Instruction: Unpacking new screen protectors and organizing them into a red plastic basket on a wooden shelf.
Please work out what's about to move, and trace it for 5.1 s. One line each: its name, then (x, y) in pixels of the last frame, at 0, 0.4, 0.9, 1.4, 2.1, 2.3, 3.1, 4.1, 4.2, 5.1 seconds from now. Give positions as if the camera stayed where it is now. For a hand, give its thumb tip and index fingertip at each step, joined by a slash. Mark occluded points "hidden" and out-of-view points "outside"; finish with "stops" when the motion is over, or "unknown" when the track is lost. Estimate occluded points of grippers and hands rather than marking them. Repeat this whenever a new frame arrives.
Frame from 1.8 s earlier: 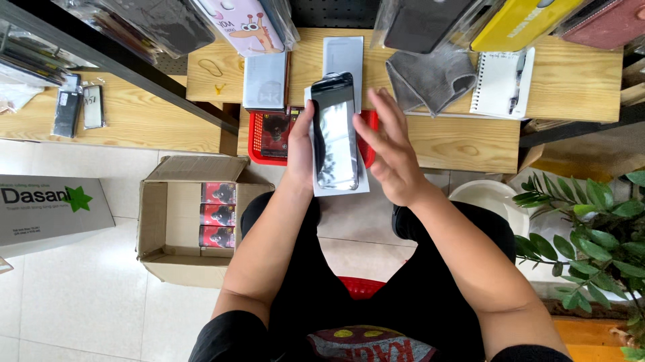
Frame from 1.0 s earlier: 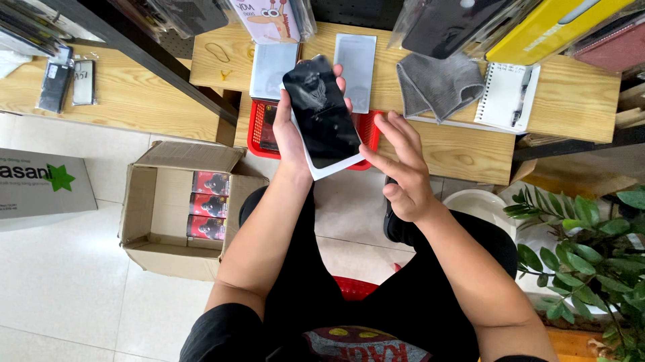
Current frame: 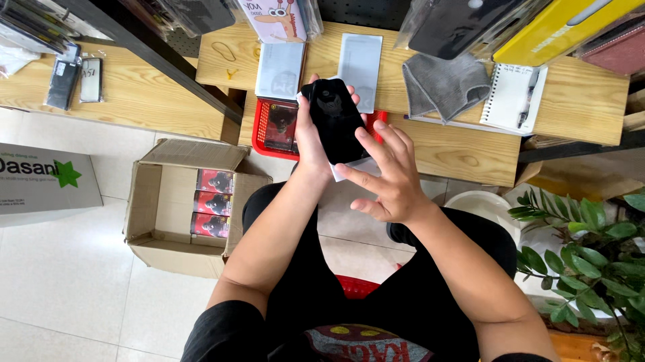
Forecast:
black glass screen protector: (336, 122) (337, 120) (332, 118) (329, 116) (331, 118) (330, 117) (362, 139) (396, 147) (398, 153) (437, 138)
white paper sleeve: (338, 131) (338, 130) (334, 127) (331, 124) (333, 128) (332, 125) (350, 146) (381, 144) (377, 145) (357, 138)
left hand: (301, 92)/(318, 74) (301, 93)/(317, 66) (293, 92)/(307, 61) (289, 91)/(304, 56) (293, 91)/(315, 73) (293, 88)/(314, 71) (344, 105)/(351, 81) (406, 175)/(368, 92) (403, 172)/(369, 90) (372, 126)/(348, 78)
right hand: (352, 211)/(336, 169) (361, 190)/(352, 141) (353, 192)/(348, 153) (355, 175)/(352, 159) (363, 164)/(367, 150) (360, 168)/(362, 150) (375, 195)/(352, 161) (394, 166)/(393, 103) (408, 157)/(396, 102) (499, 110)/(442, 78)

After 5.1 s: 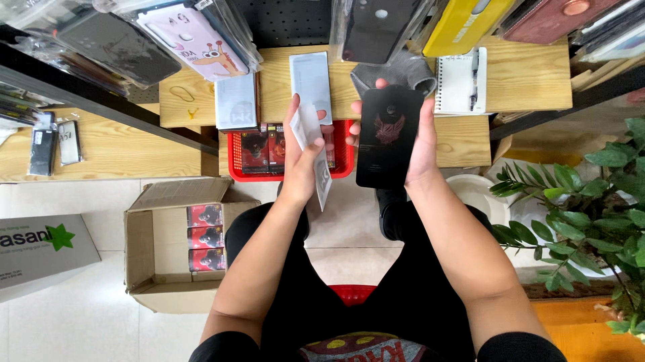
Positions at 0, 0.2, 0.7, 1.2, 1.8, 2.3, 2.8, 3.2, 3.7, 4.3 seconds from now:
black glass screen protector: (388, 138) (389, 142) (388, 136) (388, 130) (370, 142) (383, 145) (383, 149) (408, 119) (404, 105) (391, 107)
white paper sleeve: (313, 153) (315, 156) (319, 155) (323, 157) (336, 167) (333, 167) (333, 165) (330, 155) (333, 138) (337, 139)
left hand: (322, 140)/(294, 99) (325, 141)/(297, 97) (325, 141)/(304, 99) (328, 141)/(310, 102) (332, 139)/(346, 138) (333, 139)/(338, 146) (335, 138)/(340, 147) (325, 132)/(320, 149) (332, 137)/(333, 130) (334, 140)/(338, 132)
right hand: (436, 102)/(380, 82) (432, 107)/(378, 87) (429, 100)/(379, 80) (430, 91)/(384, 78) (381, 139)/(360, 96) (392, 140)/(368, 90) (385, 140)/(368, 88) (438, 87)/(415, 61) (462, 77)/(435, 63) (447, 76)/(436, 75)

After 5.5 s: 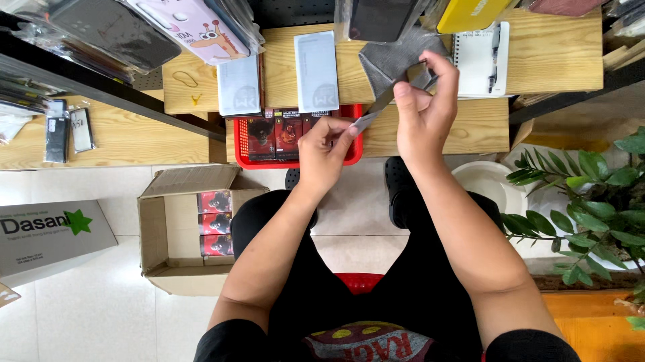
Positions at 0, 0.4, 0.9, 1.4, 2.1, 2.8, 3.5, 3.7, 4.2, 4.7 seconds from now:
white paper sleeve: (355, 128) (343, 148) (337, 147) (333, 95) (240, 81) (237, 86) stops
white paper sleeve: (316, 71) (316, 71) (316, 71) (316, 71) (316, 71) (310, 79) (306, 106) (308, 109) (345, 145) (367, 158)
black glass screen protector: hidden hidden hidden hidden hidden hidden (304, 98) (305, 96) (350, 131) (375, 144)
left hand: (354, 129)/(352, 129) (329, 115)/(327, 117) (321, 109)/(319, 111) (345, 131)/(319, 100) (261, 98)/(234, 75) (278, 118)/(272, 94) (274, 97)/(333, 87) (281, 100)/(337, 92) (326, 132)/(354, 136) (355, 143)/(387, 138)
right hand: (402, 83)/(423, 58) (360, 110)/(354, 107) (348, 127)/(347, 99) (341, 122)/(336, 122) (322, 125)/(316, 93) (330, 109)/(322, 97) (326, 153)/(326, 134) (325, 150)/(330, 128) (406, 108)/(388, 81) (409, 103)/(411, 106)

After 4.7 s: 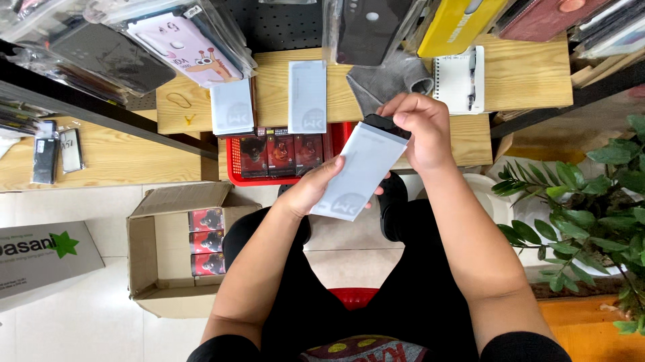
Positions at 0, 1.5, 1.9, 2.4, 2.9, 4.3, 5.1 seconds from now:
white paper sleeve: (359, 172) (364, 181) (363, 176) (353, 159) (344, 155) (308, 139) (285, 128)
black glass screen protector: (366, 159) (439, 116) (375, 157) (355, 158) (344, 154) (311, 140) (290, 130)
left hand: (347, 159)/(377, 153) (352, 182)/(390, 169) (345, 158)/(394, 162) (327, 137)/(380, 151) (312, 135)/(369, 144) (281, 124)/(331, 126) (257, 122)/(306, 110)
right hand: (396, 120)/(398, 123) (518, 63)/(474, 57) (417, 81)/(379, 103) (395, 89)/(389, 83) (393, 112)/(386, 90) (362, 124)/(381, 148) (305, 215)/(284, 180)

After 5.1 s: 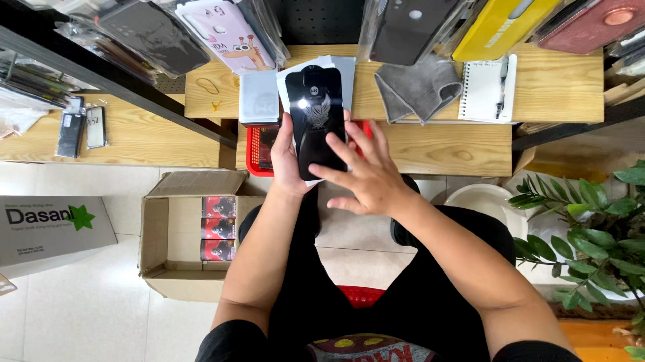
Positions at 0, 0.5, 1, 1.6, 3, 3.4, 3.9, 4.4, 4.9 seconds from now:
white paper sleeve: (312, 121) (354, 141) (316, 122) (308, 116) (362, 145) (360, 143) (345, 138) (336, 127) (311, 114)
black glass screen protector: (317, 123) (357, 146) (322, 123) (310, 119) (360, 154) (362, 152) (347, 146) (335, 134) (312, 118)
left hand: (286, 112)/(334, 104) (340, 132)/(374, 130) (290, 113)/(339, 107) (277, 109)/(325, 98) (341, 144)/(377, 148) (347, 142)/(374, 128) (319, 125)/(366, 131) (310, 109)/(347, 115) (283, 107)/(327, 104)
right hand: (324, 208)/(308, 171) (375, 144)/(377, 89) (324, 216)/(304, 172) (365, 192)/(347, 147) (381, 152)/(369, 99) (371, 158)/(359, 101) (386, 148)/(378, 90) (365, 164)/(354, 105) (352, 194)/(336, 140)

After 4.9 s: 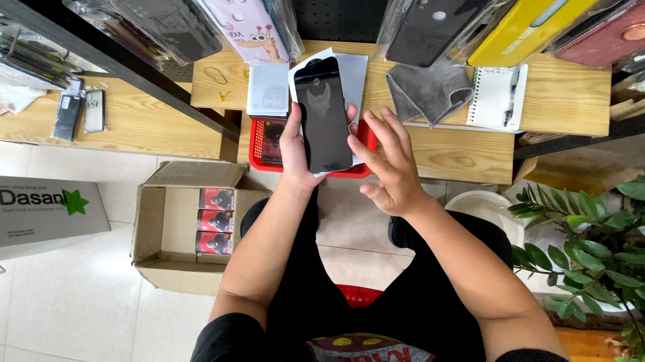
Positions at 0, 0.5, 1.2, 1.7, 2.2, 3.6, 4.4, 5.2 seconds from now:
white paper sleeve: (324, 111) (323, 120) (328, 125) (326, 124) (327, 125) (375, 145) (389, 146) (348, 124)
black glass screen protector: (324, 115) (323, 117) (330, 125) (326, 123) (331, 125) (388, 148) (409, 151) (424, 143)
left hand: (295, 102)/(340, 102) (291, 99)/(334, 83) (300, 107)/(351, 102) (286, 101)/(349, 97) (294, 108)/(351, 105) (398, 185)/(375, 103) (400, 194)/(381, 112) (358, 133)/(338, 89)
right hand: (363, 194)/(348, 139) (369, 207)/(354, 158) (344, 214)/(327, 174) (363, 214)/(344, 174) (353, 217)/(336, 178) (432, 159)/(402, 110) (431, 139)/(400, 100) (473, 112)/(424, 86)

